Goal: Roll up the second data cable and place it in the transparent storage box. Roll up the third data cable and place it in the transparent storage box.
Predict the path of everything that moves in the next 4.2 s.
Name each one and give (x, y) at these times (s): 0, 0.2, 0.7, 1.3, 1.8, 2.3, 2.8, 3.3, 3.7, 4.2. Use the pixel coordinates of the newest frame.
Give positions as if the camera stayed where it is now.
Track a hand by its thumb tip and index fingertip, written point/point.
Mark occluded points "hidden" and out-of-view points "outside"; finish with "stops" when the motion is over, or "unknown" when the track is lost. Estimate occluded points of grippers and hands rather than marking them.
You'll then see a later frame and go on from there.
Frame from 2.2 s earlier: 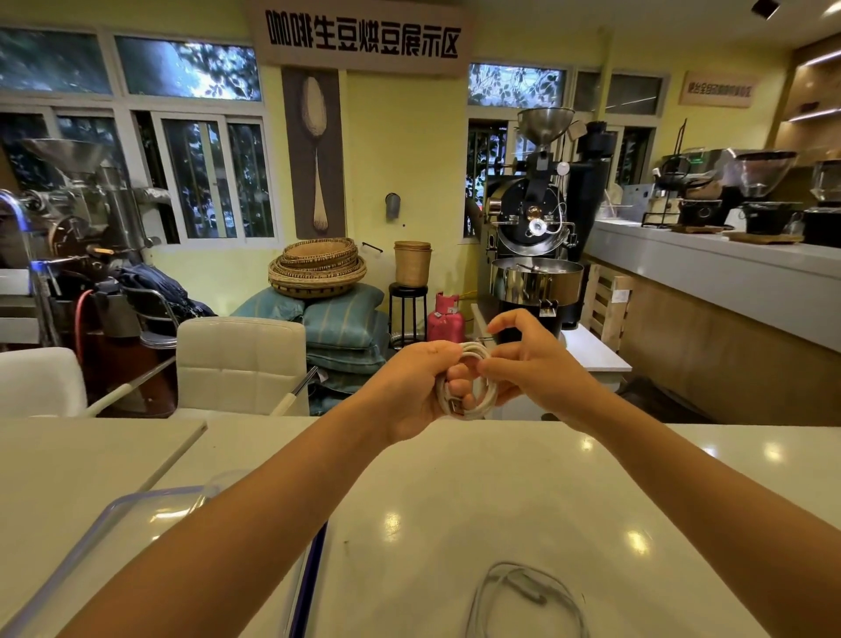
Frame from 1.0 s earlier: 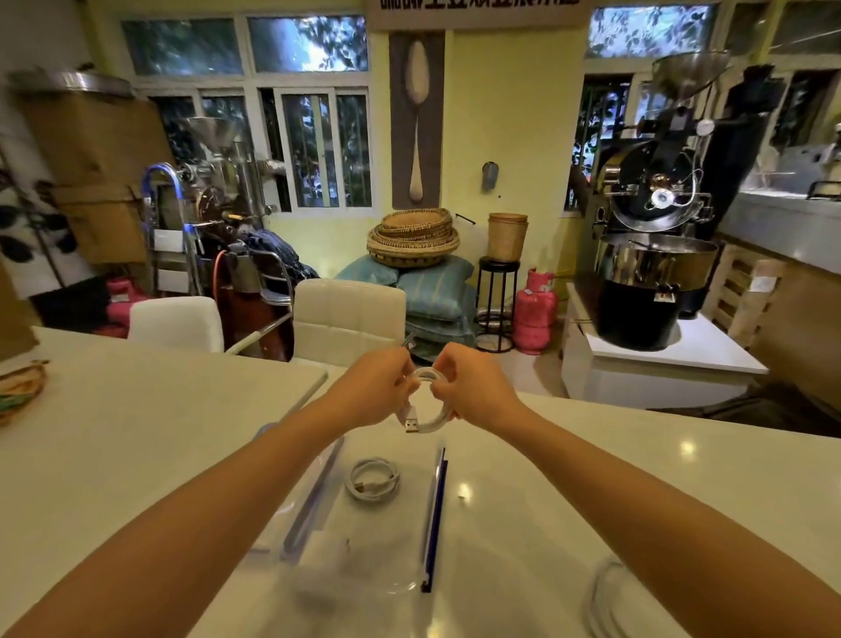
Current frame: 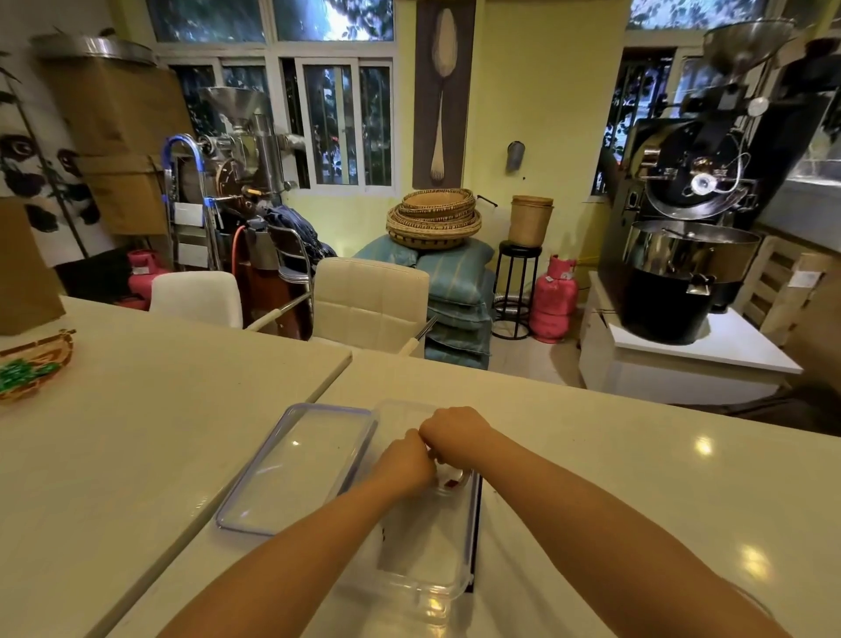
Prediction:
white USB cable: (448, 476) (446, 476) (449, 469) (479, 499) stops
light gray data cable: (679, 620) (679, 620) (679, 620) (679, 620) (688, 634) (701, 625) (678, 515) (678, 473) (660, 438) (683, 379)
left hand: (428, 455)/(420, 443) (429, 452)/(419, 431) (427, 454)/(418, 440) (570, 421)/(566, 426) (677, 567)/(651, 536) (694, 566)/(681, 568) (662, 408)/(670, 416) (746, 306)/(770, 326) (738, 206)/(727, 219) (726, 222)/(770, 238)
right hand: (442, 442)/(438, 437) (441, 438)/(436, 431) (454, 421)/(438, 403) (652, 446)/(629, 419) (710, 586)/(695, 544) (722, 568)/(736, 559) (738, 514)/(735, 495) (754, 361)/(742, 290) (783, 257)/(778, 231) (747, 263)/(773, 273)

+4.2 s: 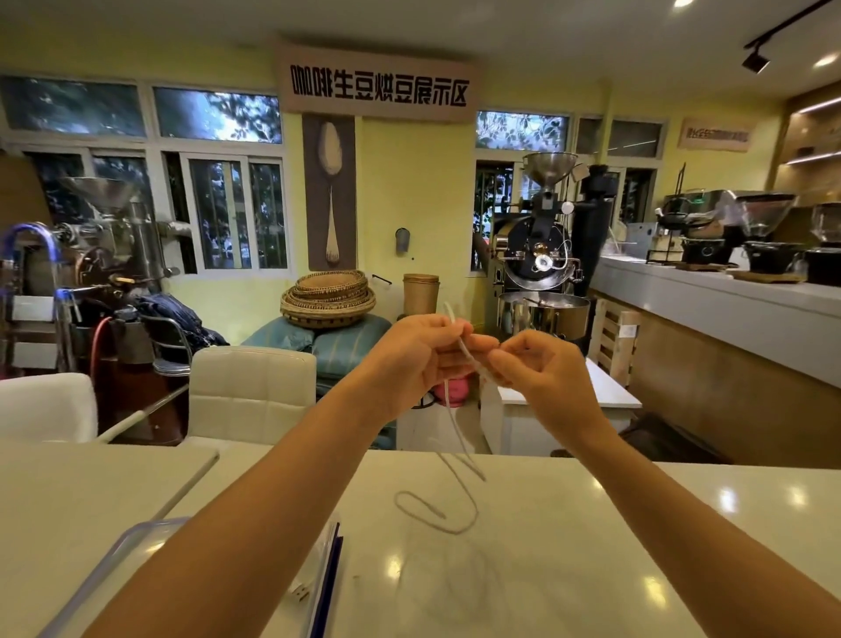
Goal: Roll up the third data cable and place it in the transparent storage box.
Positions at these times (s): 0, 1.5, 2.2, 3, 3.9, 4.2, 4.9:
light gray data cable: (453, 441) (619, 522) (460, 470) (475, 481) (478, 412) (513, 351) (491, 454)
left hand: (463, 320)/(481, 333) (484, 450)/(462, 460) (482, 367)/(504, 385) (500, 353)/(508, 365) (458, 385)/(451, 415) (480, 392)/(497, 426) (481, 336)/(494, 364)
right hand: (477, 349)/(486, 356) (490, 445)/(496, 458) (480, 369)/(474, 382) (437, 401)/(425, 424) (514, 391)/(521, 397) (528, 302)/(529, 319) (483, 380)/(489, 402)

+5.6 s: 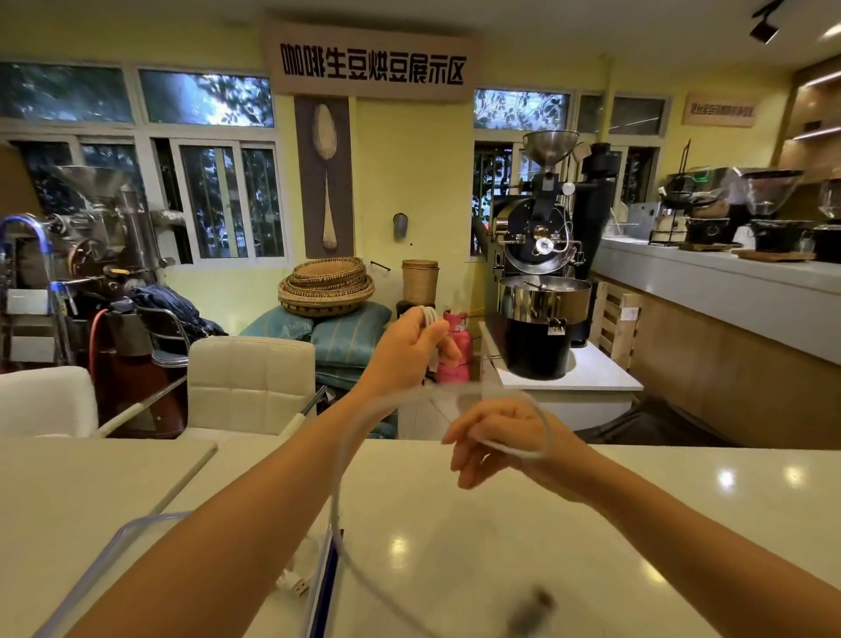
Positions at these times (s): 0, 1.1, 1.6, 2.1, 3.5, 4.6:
light gray data cable: (427, 388) (479, 438) (431, 330) (487, 347) (425, 371) (461, 405)
left hand: (444, 316)/(455, 334) (475, 312)/(491, 340) (444, 326)/(442, 349) (475, 361)/(490, 397) (434, 311)/(441, 333) (466, 372)/(485, 402)
right hand: (449, 426)/(440, 443) (445, 370)/(438, 384) (434, 387)/(431, 394) (506, 265)/(497, 282) (435, 460)/(413, 448) (459, 350)/(457, 360)

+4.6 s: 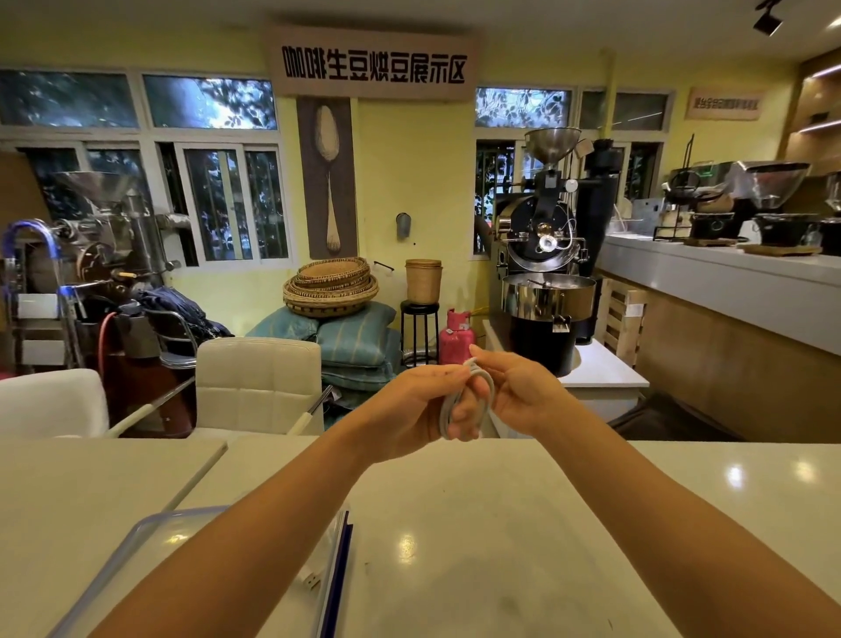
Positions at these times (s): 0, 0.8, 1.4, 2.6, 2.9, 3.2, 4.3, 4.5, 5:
light gray data cable: (468, 400) (437, 380) (441, 382) (437, 371) (437, 373) (431, 375) (386, 385) (373, 396) (313, 489)
left hand: (472, 367)/(491, 396) (427, 339)/(450, 360) (434, 345)/(452, 364) (423, 341)/(437, 369) (423, 342)/(437, 372) (414, 341)/(427, 362) (376, 363)/(389, 352) (365, 374)/(380, 368) (299, 471)/(303, 471)
right hand: (465, 347)/(463, 356) (439, 395)/(434, 389) (442, 379)/(428, 371) (425, 371)/(423, 386) (421, 383)/(416, 388) (421, 391)/(410, 385) (390, 385)/(409, 372) (379, 381)/(394, 383) (321, 472)/(320, 475)

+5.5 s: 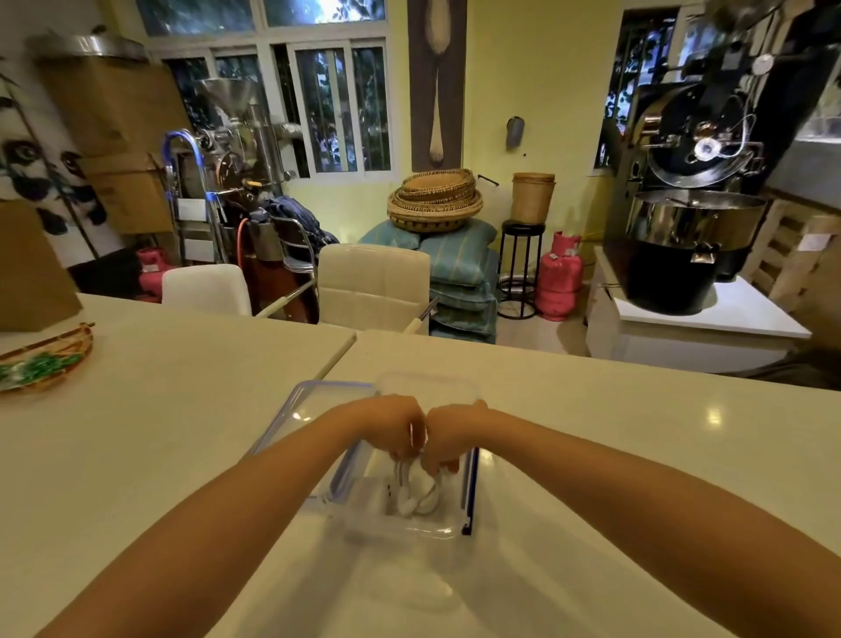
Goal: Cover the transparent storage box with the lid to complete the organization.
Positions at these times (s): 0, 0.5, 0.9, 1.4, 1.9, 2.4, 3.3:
clear lid with blue rim: (309, 434) (309, 434) (309, 434) (306, 442) (293, 439) (279, 399) (406, 450)
left hand: (408, 451)/(415, 446) (417, 444)/(423, 435) (273, 388)/(275, 380) (267, 437)/(261, 453) (241, 435)/(246, 443) (237, 399)/(232, 426) (350, 424)/(342, 456)
right hand: (424, 465)/(437, 464) (426, 470)/(431, 449) (282, 377)/(293, 378) (309, 430)/(351, 415) (303, 410)/(331, 415) (322, 383)/(341, 371) (451, 463)/(445, 442)

